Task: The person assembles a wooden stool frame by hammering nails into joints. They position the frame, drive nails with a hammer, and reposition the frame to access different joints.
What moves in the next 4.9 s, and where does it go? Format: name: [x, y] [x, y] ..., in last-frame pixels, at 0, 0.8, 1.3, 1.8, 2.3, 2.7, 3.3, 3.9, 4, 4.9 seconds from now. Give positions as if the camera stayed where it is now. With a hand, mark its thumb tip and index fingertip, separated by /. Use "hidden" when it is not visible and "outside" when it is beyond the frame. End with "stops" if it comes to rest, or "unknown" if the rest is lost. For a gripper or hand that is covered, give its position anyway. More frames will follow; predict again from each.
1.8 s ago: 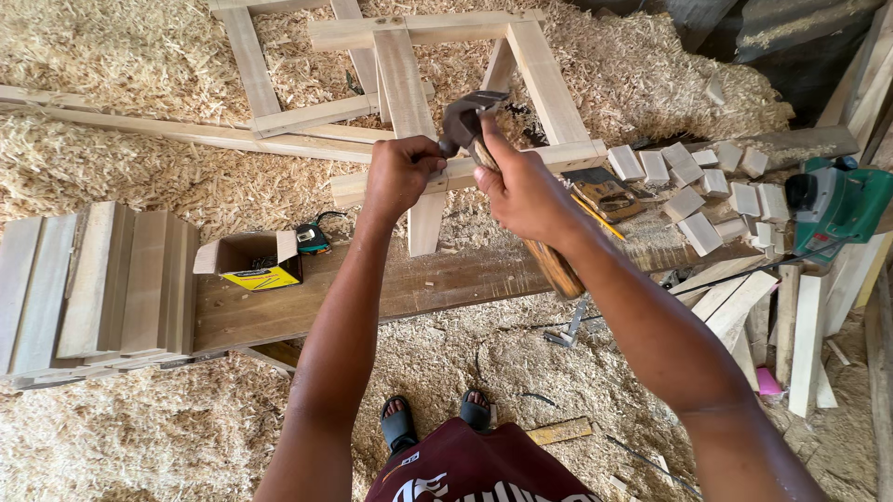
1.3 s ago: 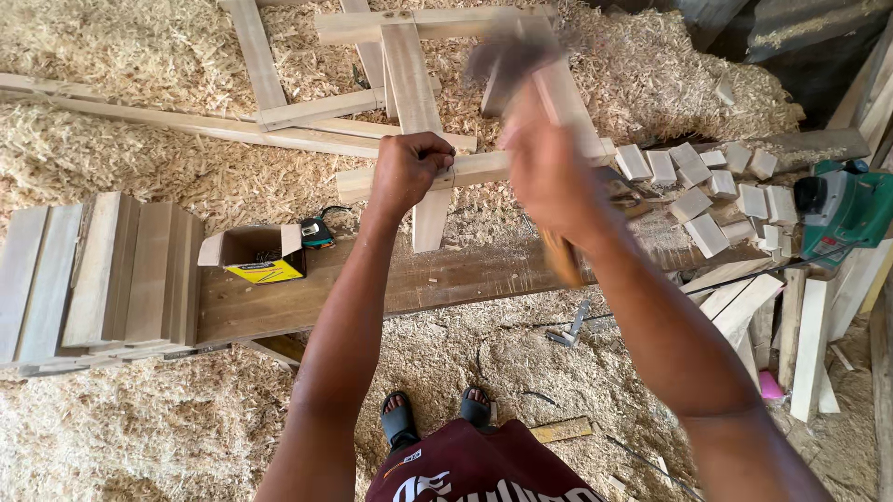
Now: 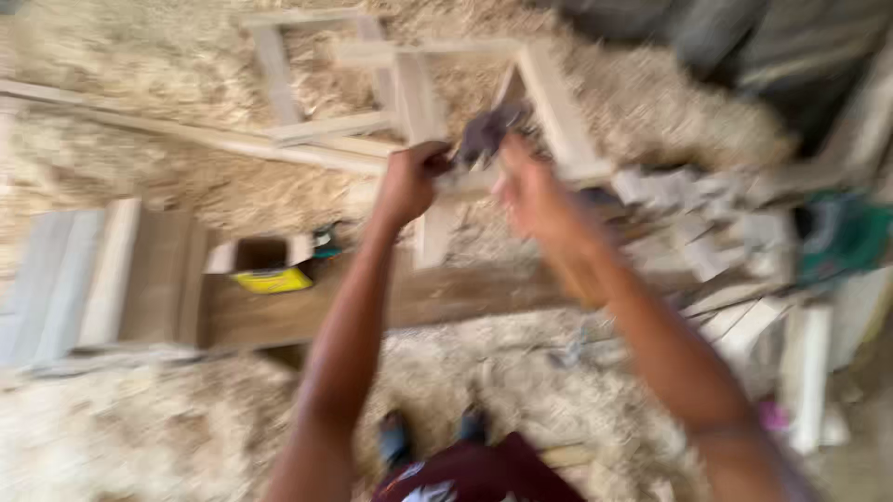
claw hammer with wooden handle: [527, 202] [512, 215] [521, 262] [500, 255] [499, 259] [516, 252] [508, 195] [501, 198] [501, 186] [495, 192]
left hand: [424, 173]/[445, 147] [433, 179]/[440, 158] [417, 204]/[451, 153] [435, 208]/[444, 154] [437, 207]/[440, 148] [446, 207]/[442, 143] [446, 180]/[445, 114] [441, 212]/[446, 144] stops
right hand: [499, 168]/[508, 101] [490, 205]/[491, 162] [498, 245]/[491, 238] [498, 216]/[490, 222] [495, 220]/[484, 227] [497, 238]/[493, 218] [492, 196]/[495, 155] [489, 210]/[476, 152] [488, 185]/[485, 126] [490, 209]/[485, 157]

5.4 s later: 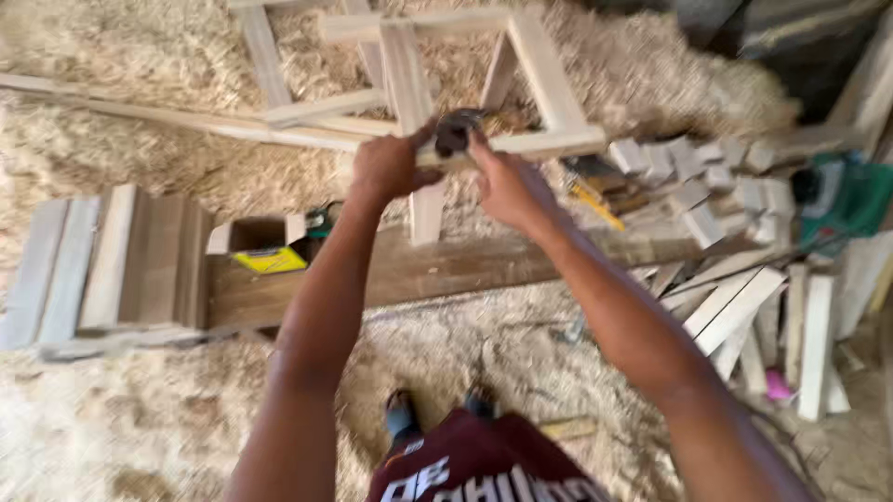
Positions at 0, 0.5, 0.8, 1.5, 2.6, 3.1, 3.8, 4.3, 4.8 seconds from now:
claw hammer with wooden handle: [488, 170] [498, 153] [493, 155] [533, 160] [536, 246] [561, 249] [505, 183] [496, 170] [501, 87]
left hand: [440, 181]/[437, 118] [429, 187]/[410, 112] [429, 189]/[409, 119] [477, 178]/[458, 149] [503, 237]/[518, 219] [523, 237]/[530, 226] [427, 141]/[426, 130] [429, 150]/[428, 144] [428, 151]/[428, 146]
right hand: [475, 179]/[471, 125] [473, 165]/[469, 138] [474, 170]/[465, 138] [518, 169]/[517, 140] [531, 253]/[542, 245] [553, 250]/[555, 244] [483, 168]/[487, 169] [470, 156]/[471, 118] [477, 71]/[480, 7]

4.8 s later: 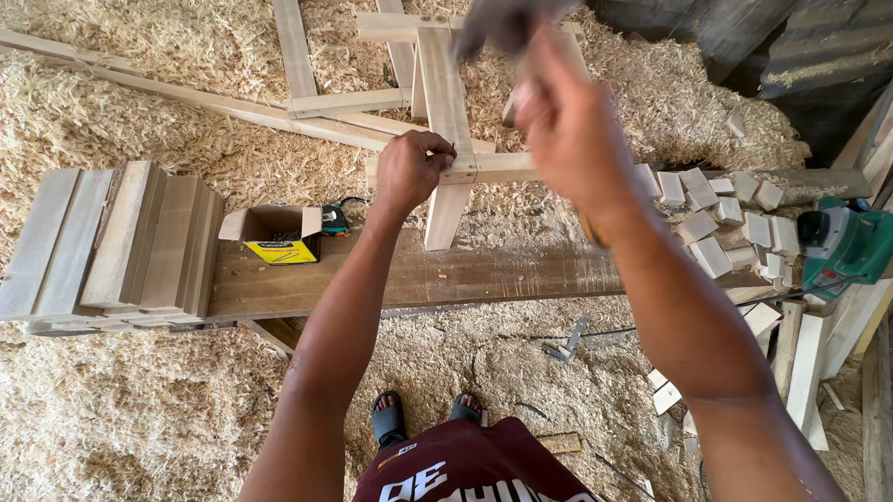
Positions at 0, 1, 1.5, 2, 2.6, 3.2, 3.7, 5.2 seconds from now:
claw hammer with wooden handle: [541, 105] [604, 93] [504, 165] [506, 152] [558, 94] [500, 177] stops
left hand: [449, 157]/[450, 152] [441, 161]/[445, 155] [438, 189]/[433, 127] [431, 184]/[430, 123] [436, 185]/[427, 129] [443, 174]/[433, 110] [441, 171]/[427, 110] [438, 176]/[422, 113]
right hand: [519, 87]/[529, 24] [578, 45]/[573, 41] [491, 158]/[488, 105] [487, 150]/[488, 100] [528, 97]/[539, 49] [486, 161]/[479, 101] [487, 173]/[477, 122] [481, 173]/[480, 121]

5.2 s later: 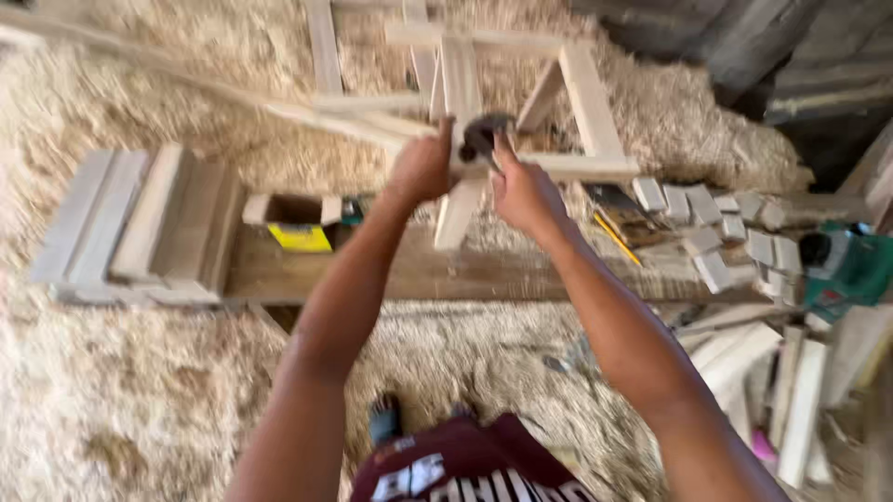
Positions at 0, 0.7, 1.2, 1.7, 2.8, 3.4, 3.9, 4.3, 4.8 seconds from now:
claw hammer with wooden handle: [509, 179] [456, 170] [305, 224] [240, 227] [253, 163] [544, 116] [645, 237] [596, 268] [596, 246]
short wooden plank: [152, 212] [152, 212] [152, 212] [158, 205] [171, 130] [497, 62] [651, 214] [601, 259] [587, 248]
left hand: [452, 178]/[441, 117] [418, 152]/[404, 130] [265, 188]/[246, 165] [218, 208]/[183, 189] [224, 140]/[181, 135] [528, 79]/[481, 44] [646, 211]/[600, 180] [587, 242]/[588, 239] [562, 254]/[580, 234]
right hand: [494, 175]/[497, 125] [429, 156]/[436, 149] [269, 206]/[265, 206] [207, 201]/[211, 194] [214, 133]/[223, 121] [529, 66]/[546, 61] [639, 195]/[646, 196] [590, 227]/[585, 230] [590, 219]/[578, 219]

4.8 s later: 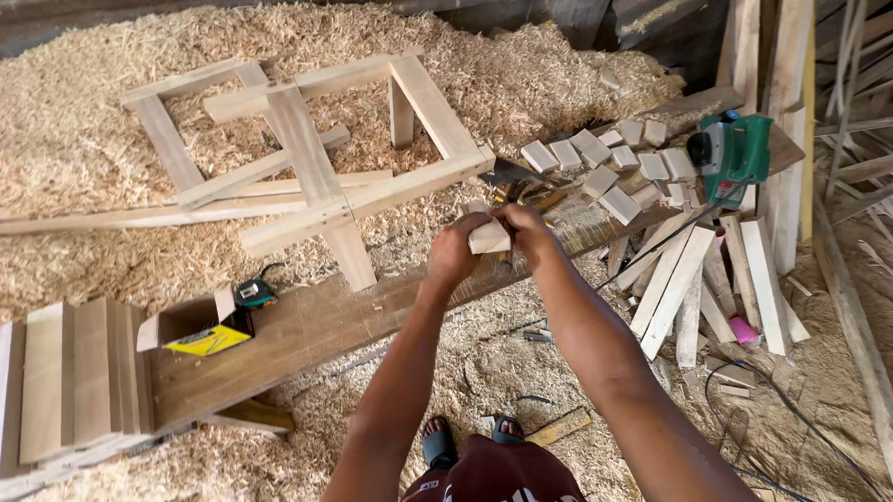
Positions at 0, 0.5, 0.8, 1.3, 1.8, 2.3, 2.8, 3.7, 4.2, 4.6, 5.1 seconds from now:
claw hammer with wooden handle: [508, 223] [501, 222] [492, 228] [485, 229] [483, 222] [482, 222] [481, 215] [481, 210] [482, 215] [492, 213] [479, 203]
short wooden plank: [487, 234] [483, 207] [468, 215] [465, 212] [465, 211] [465, 208] stops
left hand: [482, 242]/[489, 218] [490, 218]/[478, 209] [480, 215]/[461, 205] [472, 189]/[458, 175] [468, 185]/[455, 174] [469, 189]/[456, 176] [466, 186]/[454, 174] [465, 180]/[455, 171] [466, 177]/[457, 171] [458, 194]/[427, 198] [459, 175]/[458, 172]
right hand: [491, 200]/[482, 204] [497, 182]/[493, 181] [482, 196]/[482, 194] [480, 199]/[479, 194] [466, 193]/[472, 190] [468, 192]/[472, 188] [463, 186]/[469, 180] [462, 180]/[469, 177] [470, 181]/[473, 174] [482, 181]/[491, 174] [464, 180]/[470, 173]

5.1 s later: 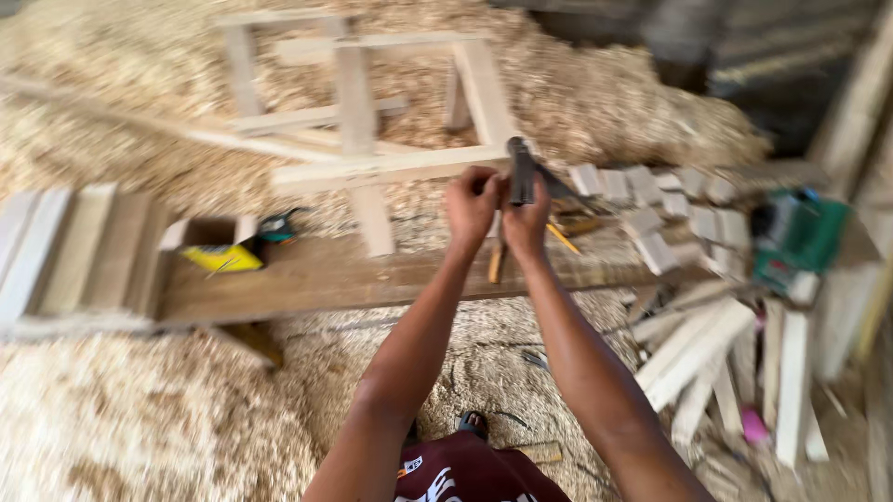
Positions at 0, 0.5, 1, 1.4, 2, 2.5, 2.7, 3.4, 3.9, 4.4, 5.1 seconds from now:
claw hammer with wooden handle: [508, 209] [351, 181] [278, 231] [287, 245] [286, 249] [281, 251] [282, 252] [293, 251] [277, 228] [294, 181] [499, 182]
left hand: [497, 176]/[497, 173] [330, 153]/[334, 154] [251, 193]/[257, 193] [278, 211]/[274, 211] [282, 249]/[286, 239] [283, 257]/[286, 250] [283, 258]/[285, 252] [272, 231]/[273, 231] [263, 202]/[262, 170] [267, 135]/[277, 132] [487, 125]/[491, 137]
right hand: [500, 182]/[508, 177] [332, 163]/[338, 159] [249, 202]/[255, 201] [257, 211]/[263, 208] [258, 219]/[264, 211] [253, 225]/[259, 218] [253, 228]/[259, 219] [260, 222]/[266, 223] [246, 197]/[248, 192] [262, 146]/[272, 143] [488, 140]/[493, 143]

